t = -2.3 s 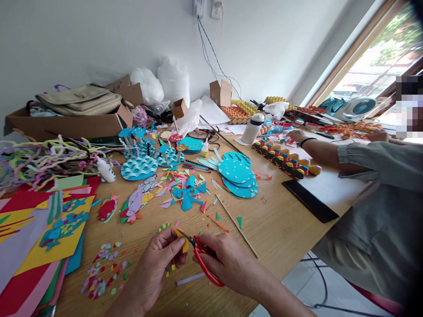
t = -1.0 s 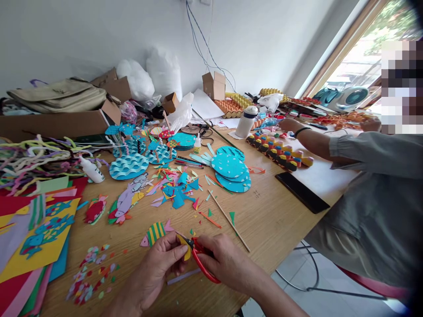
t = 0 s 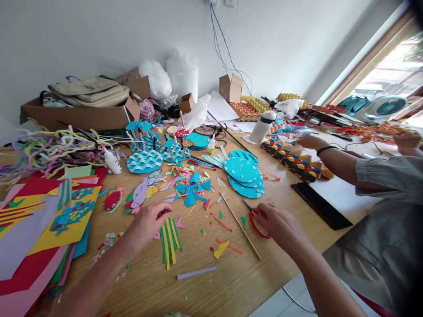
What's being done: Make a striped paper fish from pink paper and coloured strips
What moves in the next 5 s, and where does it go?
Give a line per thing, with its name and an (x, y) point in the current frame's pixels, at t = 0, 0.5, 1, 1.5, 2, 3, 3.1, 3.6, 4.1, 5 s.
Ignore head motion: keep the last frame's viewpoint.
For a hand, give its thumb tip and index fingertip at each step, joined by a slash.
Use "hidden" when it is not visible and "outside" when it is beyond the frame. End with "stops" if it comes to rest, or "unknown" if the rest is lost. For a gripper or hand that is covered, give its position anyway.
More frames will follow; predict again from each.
red-handled scissors: (256, 219) (260, 216) (260, 216) (260, 216) (257, 219) (203, 226) (204, 224) (216, 248) (205, 257) (205, 254)
yellow paper scrap: (221, 250) (221, 250) (220, 249) (227, 244) (194, 230) (184, 218) (185, 218) (173, 211) (176, 213) (181, 214)
left hand: (169, 213)/(174, 213) (170, 226)/(176, 225) (185, 236)/(190, 233) (197, 239)/(203, 230) (196, 233)/(196, 237) (185, 219)/(183, 225) (186, 222)/(185, 227) (183, 220)/(180, 224) (186, 221)/(186, 224) (191, 224)/(190, 227)
right hand: (254, 214)/(255, 218) (199, 204)/(194, 208) (228, 243)/(226, 244) (230, 237)/(228, 244) (256, 220)/(256, 223) (187, 229)/(195, 223) (190, 226)/(196, 223) (202, 237)/(207, 244) (194, 245)/(204, 256) (196, 244)/(204, 256)

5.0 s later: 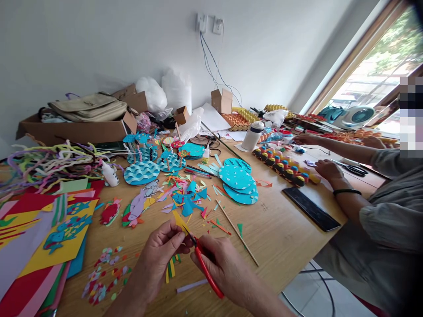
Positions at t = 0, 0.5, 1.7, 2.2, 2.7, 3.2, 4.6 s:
red-handled scissors: (204, 262) (203, 261) (207, 266) (209, 268) (212, 269) (220, 263) (263, 230)
yellow paper scrap: (180, 223) (180, 225) (191, 241) (195, 245) (200, 246) (206, 252) (206, 255)
left hand: (189, 233)/(189, 236) (183, 228)/(186, 231) (191, 238)/(194, 245) (196, 241)/(200, 248) (203, 245)/(206, 253) (210, 244)/(203, 254) (197, 234)/(204, 234)
right hand: (195, 253)/(203, 265) (196, 254)/(205, 266) (197, 259)/(206, 270) (200, 260)/(210, 271) (204, 262)/(211, 274) (210, 252)/(216, 268) (225, 227)/(221, 219)

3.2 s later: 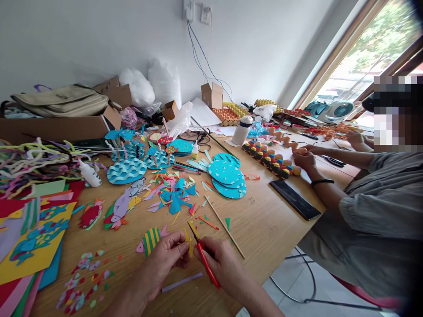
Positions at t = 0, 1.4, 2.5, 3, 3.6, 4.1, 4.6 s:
red-handled scissors: (204, 259) (250, 222) stops
thin yellow paper strip: hidden hidden (174, 224) (165, 238) (163, 237) stops
left hand: (195, 241)/(189, 252) (184, 231)/(191, 231) (171, 223)/(170, 231) (166, 225)/(159, 232) (166, 230)/(162, 234) (159, 228)/(161, 232) (158, 225)/(159, 231)
right hand: (196, 249)/(202, 264) (211, 222)/(209, 215) (176, 231)/(180, 235) (181, 237)/(172, 233) (170, 243)/(167, 248) stops

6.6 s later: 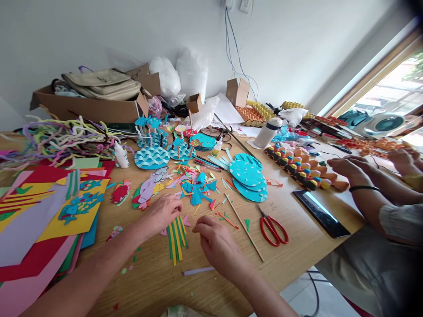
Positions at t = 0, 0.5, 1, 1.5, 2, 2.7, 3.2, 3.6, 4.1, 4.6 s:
thin yellow paper strip: (182, 225) (183, 222) (182, 224) (182, 224) (182, 226) (182, 222) (187, 218) (183, 226) (185, 222) (187, 219)
left hand: (177, 210)/(180, 214) (173, 244)/(187, 236) (176, 248)/(189, 238) (175, 249)/(189, 240) (175, 251)/(189, 242) (171, 250)/(189, 240) (167, 273)/(186, 260) (169, 252)/(189, 238) (171, 252)/(189, 242) (167, 257)/(186, 245)
right hand: (203, 234)/(189, 235) (189, 219)/(186, 224) (187, 217)/(184, 222) (186, 217)/(183, 220) (186, 220)/(183, 224) (185, 216)/(182, 218) (194, 211)/(188, 216) (188, 223)/(183, 226) (185, 218)/(182, 221) (195, 213)/(190, 218)

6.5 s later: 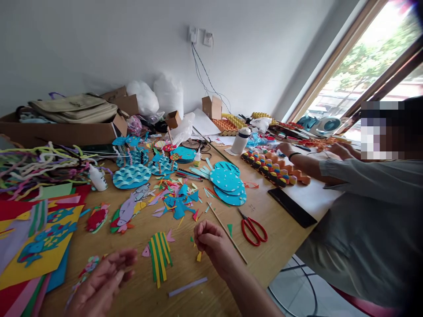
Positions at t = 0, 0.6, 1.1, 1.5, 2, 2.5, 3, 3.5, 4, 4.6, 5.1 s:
thin yellow paper strip: (196, 230) (174, 229) (170, 235) hidden hidden hidden hidden (175, 233) (168, 239) stops
left hand: (119, 273)/(122, 256) (124, 272)/(125, 250) (143, 295)/(163, 272) (154, 272)/(176, 254) (154, 280)/(179, 260) (106, 282)/(112, 258) (126, 268)/(130, 248) (132, 263)/(133, 244) (131, 258)/(134, 242) (130, 259)/(133, 242) (136, 256)/(142, 259)
right hand: (202, 243)/(201, 237) (179, 227)/(175, 228) (177, 229)/(174, 236) (170, 235)/(168, 239) (166, 227)/(164, 231) (196, 262)/(194, 268) (189, 253)/(186, 260) (182, 231)/(176, 233) (173, 232)/(170, 231) (170, 232)/(168, 229) (170, 235)/(169, 235)

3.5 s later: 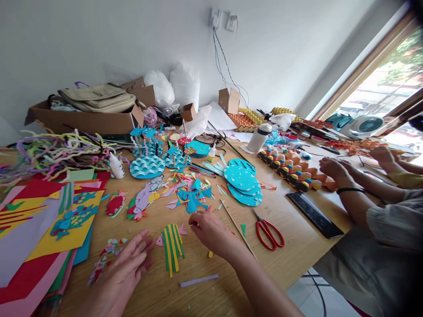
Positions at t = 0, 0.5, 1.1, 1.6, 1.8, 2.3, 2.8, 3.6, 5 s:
thin yellow paper strip: (188, 226) (181, 231) (180, 232) (180, 234) (180, 235) (179, 234) (179, 235) (178, 238) hidden
left hand: (148, 251)/(148, 232) (147, 246)/(149, 230) (146, 247)/(148, 230) (150, 243)/(156, 246) (151, 241)/(158, 244) (150, 244)/(152, 233) (149, 248)/(154, 234) (162, 232)/(173, 220) (161, 236)/(172, 240)
right hand: (195, 225)/(189, 226) (186, 225)/(182, 223) (183, 225)/(181, 221) (182, 227)/(181, 227) (183, 227)/(182, 231) (183, 227)/(181, 233) (183, 226)/(181, 232) (180, 228)/(177, 235) (165, 238)/(174, 241)

